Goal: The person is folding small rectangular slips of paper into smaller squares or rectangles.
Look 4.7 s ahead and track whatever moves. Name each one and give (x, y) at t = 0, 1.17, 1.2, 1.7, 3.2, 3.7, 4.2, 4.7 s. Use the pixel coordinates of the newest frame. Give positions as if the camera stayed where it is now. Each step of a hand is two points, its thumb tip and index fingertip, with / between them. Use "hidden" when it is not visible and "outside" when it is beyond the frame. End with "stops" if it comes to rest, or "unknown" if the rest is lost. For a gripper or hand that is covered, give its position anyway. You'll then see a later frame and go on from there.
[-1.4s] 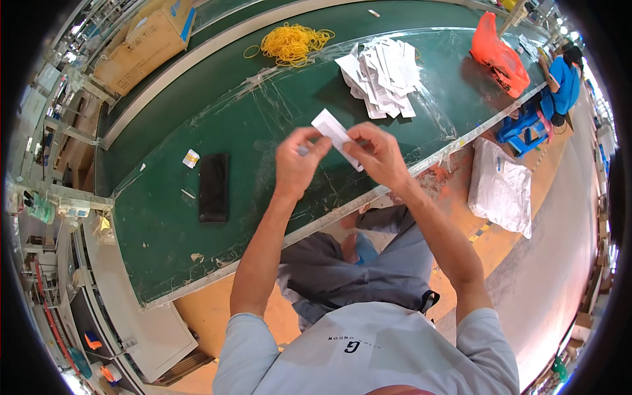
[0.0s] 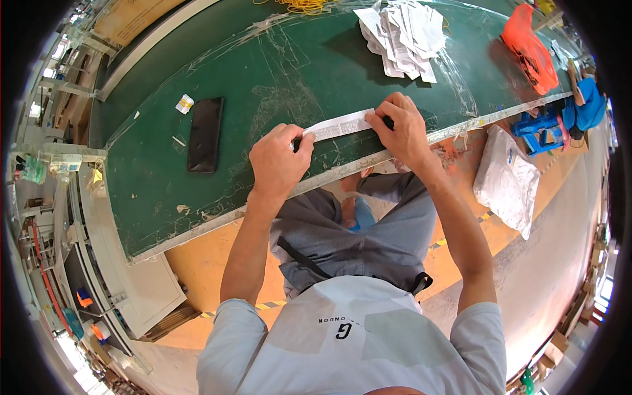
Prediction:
white printed paper slip: (339, 125) (334, 128) (334, 127) (338, 125) (347, 115) (278, 90) (327, 124) (345, 114)
left hand: (311, 135)/(304, 138) (313, 138)/(301, 138) (313, 137)/(301, 138) (343, 145)/(346, 126) (322, 130)/(315, 130) (274, 121)/(276, 130) (331, 151)/(336, 166) (319, 136)/(318, 133)
right hand: (371, 117)/(379, 118) (355, 141)/(348, 122) (349, 150)/(340, 131) (375, 154)/(377, 126) (377, 108)/(374, 107) (375, 91)/(373, 84) (355, 140)/(331, 130) (372, 123)/(358, 113)

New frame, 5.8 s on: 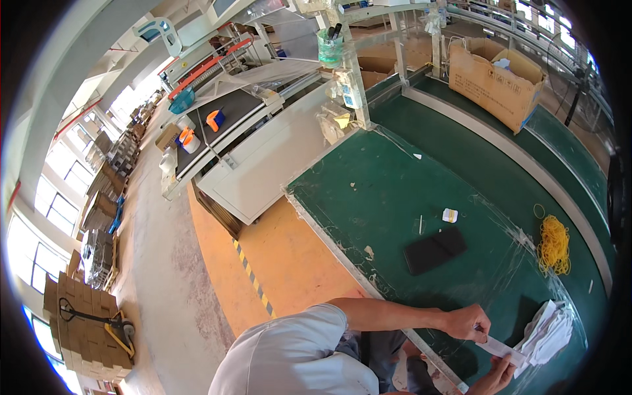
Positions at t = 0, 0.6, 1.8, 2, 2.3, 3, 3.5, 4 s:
white printed paper slip: (502, 351) (501, 344) (495, 353) (492, 364) (499, 350) (451, 365) (460, 359) (461, 355)
left hand: (482, 342)/(480, 340) (481, 335)/(481, 333) (476, 347)/(474, 344) (475, 353)/(474, 351) (486, 291)/(489, 290) (435, 357)/(449, 362) stops
right hand: (508, 355)/(502, 359) (510, 349)/(502, 352) (503, 360)/(501, 359) (502, 373)/(502, 369) (504, 372)/(508, 360) (436, 384)/(447, 370) (457, 366)/(459, 367) (461, 360)/(462, 366)

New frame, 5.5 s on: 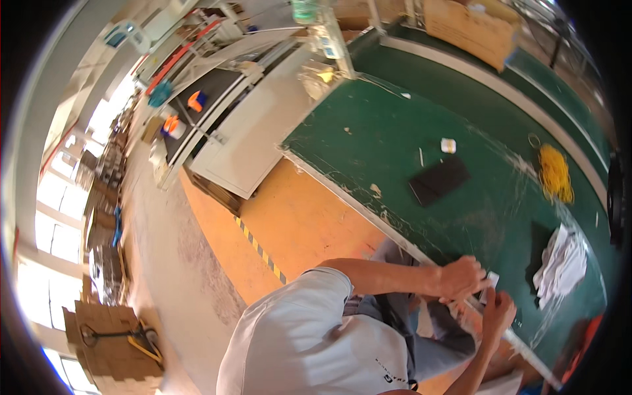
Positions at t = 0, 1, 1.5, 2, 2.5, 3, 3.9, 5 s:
right hand: (493, 287)/(496, 302) (485, 292)/(490, 300) (476, 301)/(485, 291) (461, 308)/(478, 292) (460, 318)/(481, 297) (470, 315)/(486, 299) (465, 298)/(491, 279) (475, 302)/(477, 293)

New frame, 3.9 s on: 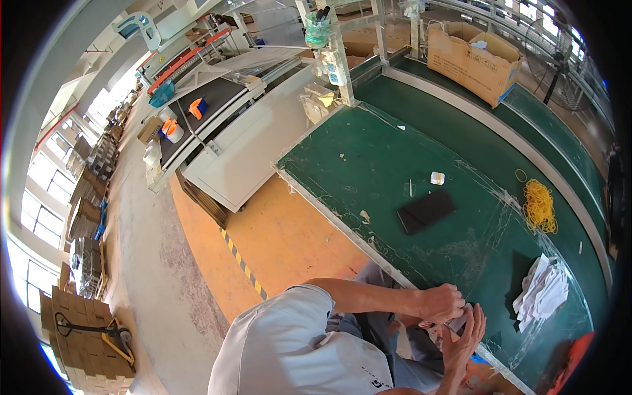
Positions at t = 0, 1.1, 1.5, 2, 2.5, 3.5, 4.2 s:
right hand: (444, 326)/(470, 310) (453, 330)/(456, 323) (448, 331)/(458, 323) (449, 337)/(456, 330) (455, 324)/(460, 326) stops

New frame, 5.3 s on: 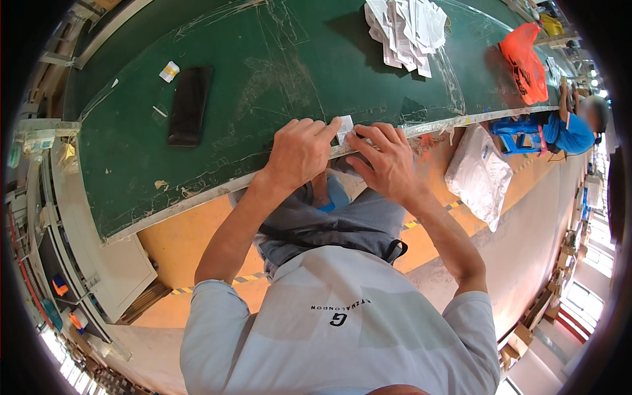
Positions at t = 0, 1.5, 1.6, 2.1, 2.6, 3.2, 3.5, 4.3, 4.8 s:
white printed paper slip: (344, 128) (340, 116) (338, 112) (337, 111) (332, 109) (345, 118) (347, 112) (332, 110) (326, 106)
left hand: (326, 139)/(339, 122) (334, 115)/(331, 110) (332, 108)/(330, 110) (332, 112)/(327, 114) (331, 118)/(324, 118) (339, 110)/(341, 121) (344, 116)/(340, 119) (266, 87)/(310, 78) (300, 98)/(311, 86)
right hand: (357, 158)/(351, 138) (349, 117)/(346, 108) (349, 111)/(344, 109) (343, 118)/(342, 106) (336, 117)/(337, 111) (352, 103)/(351, 110) (356, 105)/(354, 113) (342, 112)/(339, 118) (337, 114)/(339, 115)

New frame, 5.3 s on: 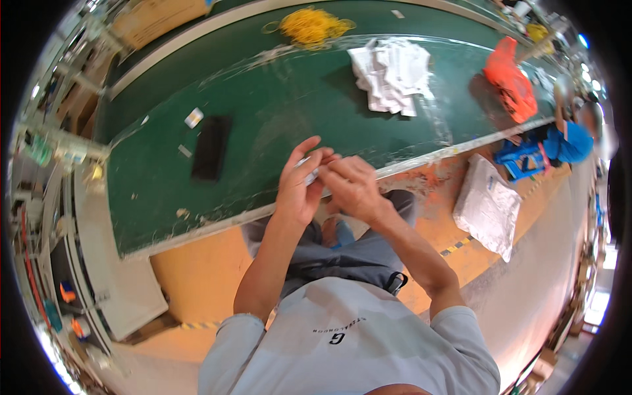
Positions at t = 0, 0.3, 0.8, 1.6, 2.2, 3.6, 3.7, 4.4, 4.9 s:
bundle of small folded paper slips: (312, 177) hidden hidden (298, 120) (304, 117) (307, 117) (308, 117) hidden hidden
white printed paper slip: hidden hidden hidden hidden (341, 92) (331, 108) (334, 109) (321, 92) (353, 106)
white printed paper slip: hidden hidden hidden hidden (327, 87) (339, 96) (343, 93) (410, 82) hidden
left hand: (311, 149)/(316, 140) (306, 132)/(310, 126) (300, 102)/(297, 106) (317, 104)/(315, 108) (323, 101)/(329, 103) (330, 107)/(325, 104) (330, 108)/(325, 105) (312, 101)/(314, 104) (314, 101)/(322, 102)
right hand: (328, 187)/(324, 178) (339, 188)/(328, 172) (411, 83)/(414, 80) (410, 73)/(415, 72) (353, 93)/(351, 98) (334, 114)/(333, 113) (336, 114)/(333, 113) (404, 75)/(402, 72) (348, 114)/(346, 104)

